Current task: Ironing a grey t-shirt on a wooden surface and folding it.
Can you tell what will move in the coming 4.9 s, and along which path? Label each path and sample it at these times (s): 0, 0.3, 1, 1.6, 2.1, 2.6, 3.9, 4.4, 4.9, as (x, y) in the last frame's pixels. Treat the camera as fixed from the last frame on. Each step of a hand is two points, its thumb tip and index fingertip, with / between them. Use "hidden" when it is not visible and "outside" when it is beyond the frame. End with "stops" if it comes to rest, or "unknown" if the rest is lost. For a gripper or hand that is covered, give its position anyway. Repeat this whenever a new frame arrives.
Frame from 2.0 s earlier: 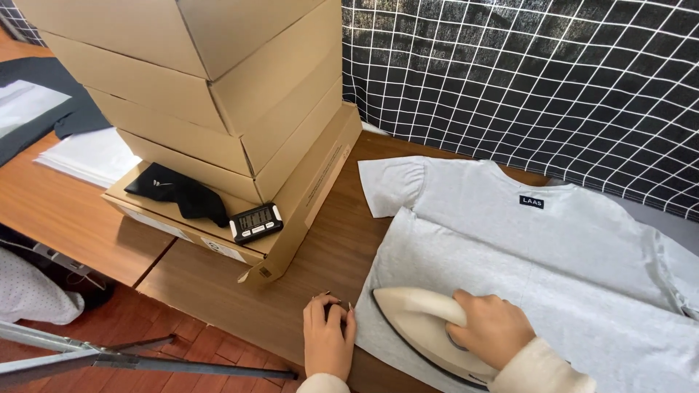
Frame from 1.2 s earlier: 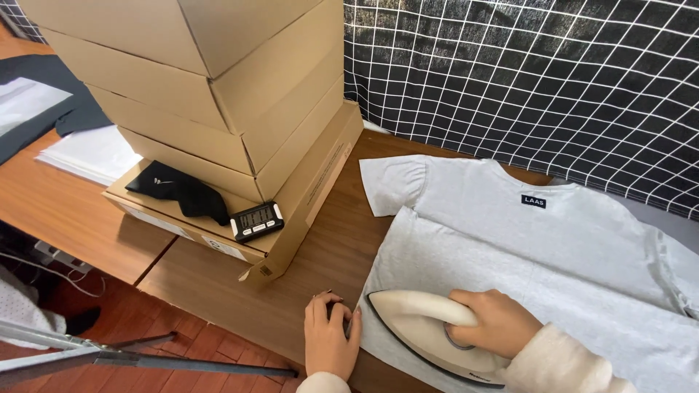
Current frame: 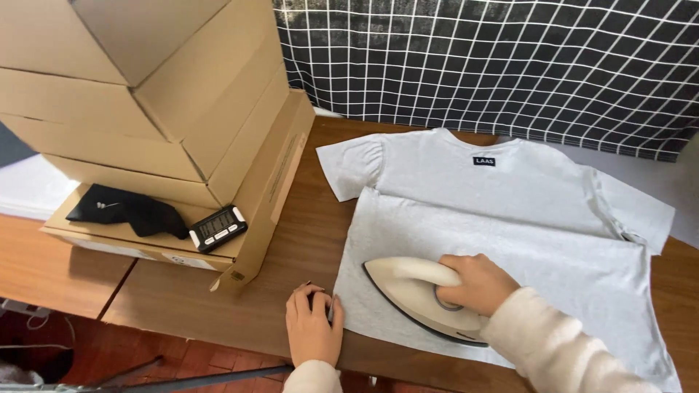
white clothes iron: (424, 297) (483, 306) (609, 327) outside outside outside outside stops
light grey t-shirt: (497, 246) (497, 246) (497, 246) (497, 246) (497, 246) (497, 246) (505, 255) (510, 261) (507, 261)
left hand: (334, 299)/(329, 304) (331, 297)/(327, 301) (403, 285)/(377, 258) (350, 279)/(331, 256) (354, 282)/(334, 264) (349, 266)/(335, 275) (358, 261)/(347, 287) (347, 323)/(339, 339) (329, 331)/(320, 348)
right hand: (447, 293)/(443, 290) (507, 304)/(503, 303) (628, 330)/(616, 326) outside outside outside outside/(692, 363) unknown

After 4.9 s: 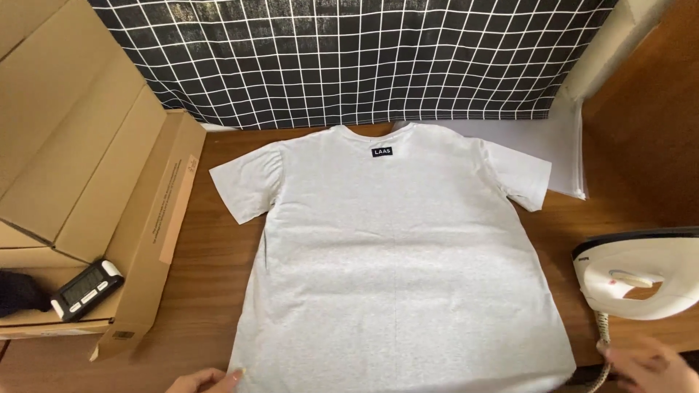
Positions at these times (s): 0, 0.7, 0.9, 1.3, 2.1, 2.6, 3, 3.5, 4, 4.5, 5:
white clothes iron: (639, 275) (657, 280) (655, 315) (472, 308) (412, 279) (476, 279) (512, 283) (521, 276) (332, 292) (289, 283) (307, 275)
light grey t-shirt: (391, 257) (394, 240) stops
left hand: (241, 367)/(236, 386) (322, 325)/(324, 304) (342, 315)/(343, 294) (368, 301)/(359, 270) (367, 303)/(353, 272) (369, 306)/(361, 273) (369, 306)/(355, 272) (340, 305)/(323, 274) (266, 313)/(256, 291) (267, 277)/(265, 254) (275, 274)/(279, 245)
right hand: (603, 347)/(629, 346) (656, 278)/(669, 273) (673, 279)/(658, 300) (492, 287)/(480, 300) (411, 261)/(421, 285) (486, 266)/(484, 291) (530, 268)/(520, 289) (532, 270)/(525, 293) (337, 296)/(336, 289) (277, 268)/(289, 276) (302, 248)/(304, 263)

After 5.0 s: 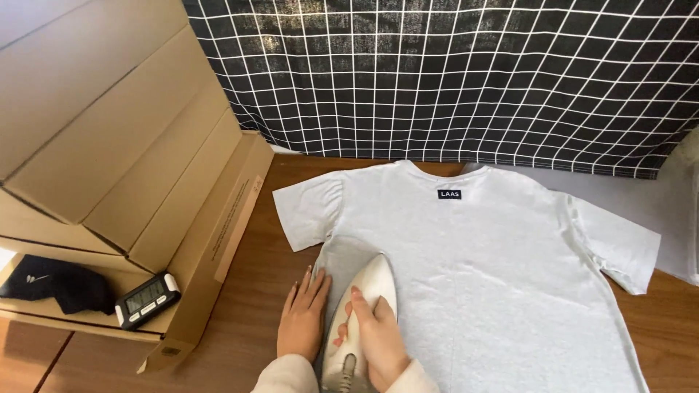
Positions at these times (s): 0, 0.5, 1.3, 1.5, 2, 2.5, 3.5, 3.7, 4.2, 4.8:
white clothes iron: (360, 325) (394, 327) (466, 353) (481, 357) (510, 366) (535, 368) outside (475, 375) (498, 390) outside
left hand: (320, 305)/(329, 276) (337, 303)/(334, 278) (366, 312)/(353, 281) (368, 312)/(354, 280) (362, 309)/(359, 279) (361, 306)/(359, 277) (365, 307)/(362, 277) stops
right hand: (356, 289)/(355, 306) (393, 293)/(390, 311) (465, 323)/(462, 344) (485, 329)/(480, 352) (527, 329)/(512, 334) (553, 330)/(542, 348) (626, 376)/(603, 371) (505, 370)/(482, 363) (503, 387)/outside outside

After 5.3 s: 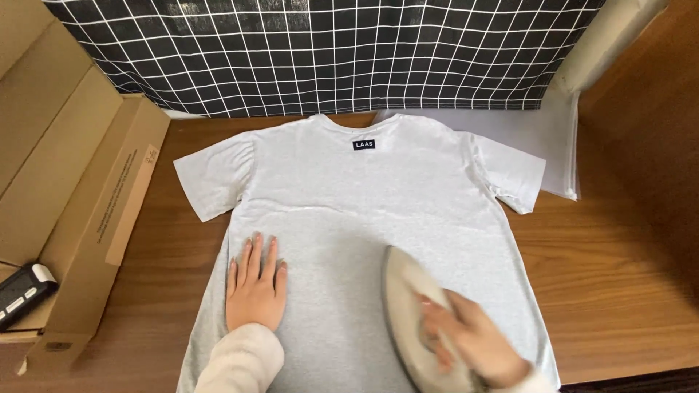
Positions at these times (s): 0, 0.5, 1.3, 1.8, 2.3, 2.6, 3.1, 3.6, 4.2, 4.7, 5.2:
white clothes iron: (426, 324) (529, 336) (375, 277) (490, 277) (326, 244) (262, 237) (385, 233) (469, 242) (421, 250) (477, 245) (349, 212)
left hand: (281, 267)/(272, 238) (283, 267)/(274, 238) (276, 270)/(266, 241) (279, 270)/(267, 240) (256, 256)/(248, 237) (234, 254)/(238, 240) (265, 260)/(255, 240) (282, 270)/(264, 241) (288, 275)/(272, 242) stops
right hand: (426, 305)/(421, 311) (551, 332)/(526, 326) (365, 243)/(372, 267) (510, 237)/(496, 248) (319, 213)/(327, 236) (251, 198)/(259, 220) (386, 193)/(389, 211) (484, 202)/(478, 210) (422, 215)/(422, 226) (476, 206)/(481, 226) (342, 177)/(355, 202)

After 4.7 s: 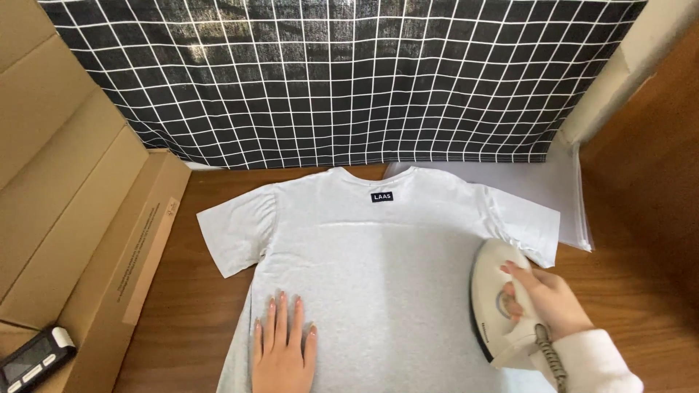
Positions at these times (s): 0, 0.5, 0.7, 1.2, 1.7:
white clothes iron: (505, 303) (374, 269) (407, 262) (476, 251) (407, 252)
right hand: (501, 263)/(507, 283) (367, 233)/(380, 259) (402, 227)/(414, 249) (477, 214)/(473, 224) (398, 219)/(414, 244)

